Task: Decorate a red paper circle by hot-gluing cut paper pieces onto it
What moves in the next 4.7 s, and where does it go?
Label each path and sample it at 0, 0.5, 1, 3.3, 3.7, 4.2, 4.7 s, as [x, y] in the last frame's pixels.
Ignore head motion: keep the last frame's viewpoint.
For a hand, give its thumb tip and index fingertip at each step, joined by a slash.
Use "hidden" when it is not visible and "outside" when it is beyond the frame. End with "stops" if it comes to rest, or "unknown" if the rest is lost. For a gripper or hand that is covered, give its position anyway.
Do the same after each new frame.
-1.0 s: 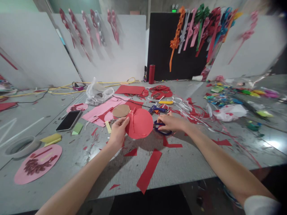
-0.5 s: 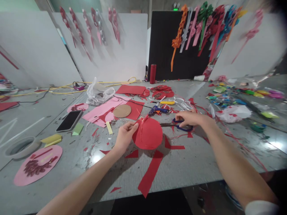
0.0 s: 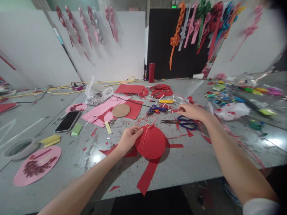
red paper circle: [151, 142] [136, 121] [149, 139] [151, 142] [152, 148] [155, 159] [157, 158]
white pen: [176, 110] [172, 111] [173, 108] [195, 95] [173, 111] [171, 113] [156, 134]
left hand: [145, 129]/[143, 132] [130, 118]/[130, 120] [142, 127]/[140, 129] [145, 130]/[142, 125] [143, 135]/[146, 128] [146, 163]/[148, 154] [136, 153]/[148, 139]
right hand: [178, 112]/[179, 112] [172, 114]/[173, 115] [174, 108]/[174, 110] [197, 90]/[195, 92] [177, 94]/[179, 107] [171, 99]/[172, 109] [152, 146]/[152, 136]

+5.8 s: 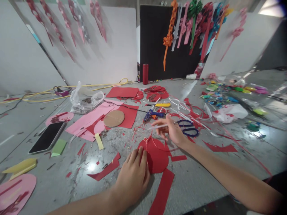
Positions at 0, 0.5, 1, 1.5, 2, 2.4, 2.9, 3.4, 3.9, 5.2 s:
white pen: [157, 127] [153, 133] [153, 133] [152, 134] [153, 133] [153, 133] [153, 133] [153, 132] [153, 133] [155, 130]
left hand: [146, 167]/[148, 153] [144, 163]/[147, 156] [138, 161]/[145, 157] stops
right hand: [165, 115]/[152, 126] [148, 134]/[149, 138] [145, 137]/[148, 140] [144, 137]/[147, 139] [144, 137]/[147, 140] [144, 138]/[147, 141] [144, 137]/[148, 140] [144, 137]/[148, 140] [144, 137]/[148, 141] [146, 133]/[150, 135]

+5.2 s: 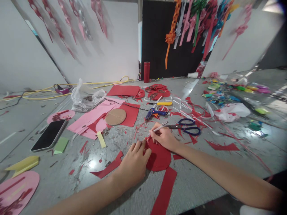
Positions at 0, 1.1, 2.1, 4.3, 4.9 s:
red paper circle: [157, 155] [152, 145] stops
white pen: [158, 129] [159, 129] hidden [137, 122] [136, 122]
left hand: [141, 162]/[148, 155] [137, 136]/[142, 132] unknown
right hand: [149, 132]/[152, 134] [155, 129]/[149, 118] [159, 133]/[156, 132] [162, 117]/[161, 111] [163, 115]/[164, 112]

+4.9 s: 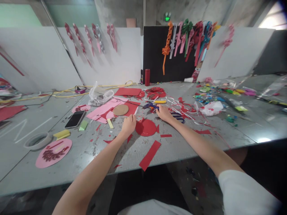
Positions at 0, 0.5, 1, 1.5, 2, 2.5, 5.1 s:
red paper circle: [146, 128] [146, 128] [147, 128] [144, 128] [145, 128] [143, 124] [140, 123]
white pen: [135, 112] [134, 115] [136, 114] [132, 112] [133, 113] [130, 112] [133, 120]
left hand: [134, 119]/[135, 120] [137, 125]/[133, 123] [139, 127]/[135, 124] [133, 126]/[133, 123] [139, 130]/[134, 123] [134, 122]/[132, 119] [131, 121]/[130, 119]
right hand: [157, 109]/[158, 107] [157, 108]/[158, 107] [161, 109]/[158, 107] [153, 112]/[155, 111] [154, 110]/[157, 109] [155, 110]/[157, 109] [145, 120]/[150, 110]

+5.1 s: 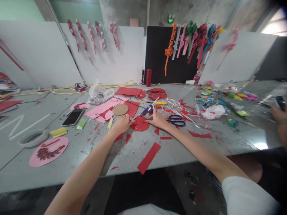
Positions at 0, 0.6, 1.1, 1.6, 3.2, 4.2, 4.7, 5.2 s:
white pen: [132, 120] [128, 116] [111, 117] hidden hidden hidden hidden hidden
left hand: [131, 121]/[130, 120] [125, 118]/[126, 117] [109, 115]/[107, 112] [123, 114]/[125, 115] [135, 123]/[135, 124] [132, 121]/[133, 121] stops
right hand: [145, 121]/[150, 111] [146, 121]/[150, 112] [147, 121]/[151, 110] [150, 115]/[154, 111] stops

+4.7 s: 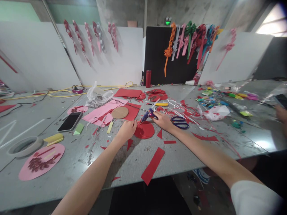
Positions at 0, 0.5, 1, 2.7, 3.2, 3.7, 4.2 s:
blue hot glue gun: [148, 115] [149, 115] [149, 114] [154, 112] [152, 114] [155, 111] [155, 111]
left hand: [134, 124]/[135, 124] [134, 124]/[135, 124] [135, 123]/[135, 125] [131, 123]/[134, 124] [140, 118]/[142, 128] [144, 127]/[141, 131] [144, 124]/[144, 126]
right hand: [152, 118]/[151, 114] [153, 117]/[151, 115] [153, 117]/[151, 115] [157, 114]/[155, 109] [155, 115]/[150, 110] [143, 126]/[142, 127] [146, 122]/[146, 123]

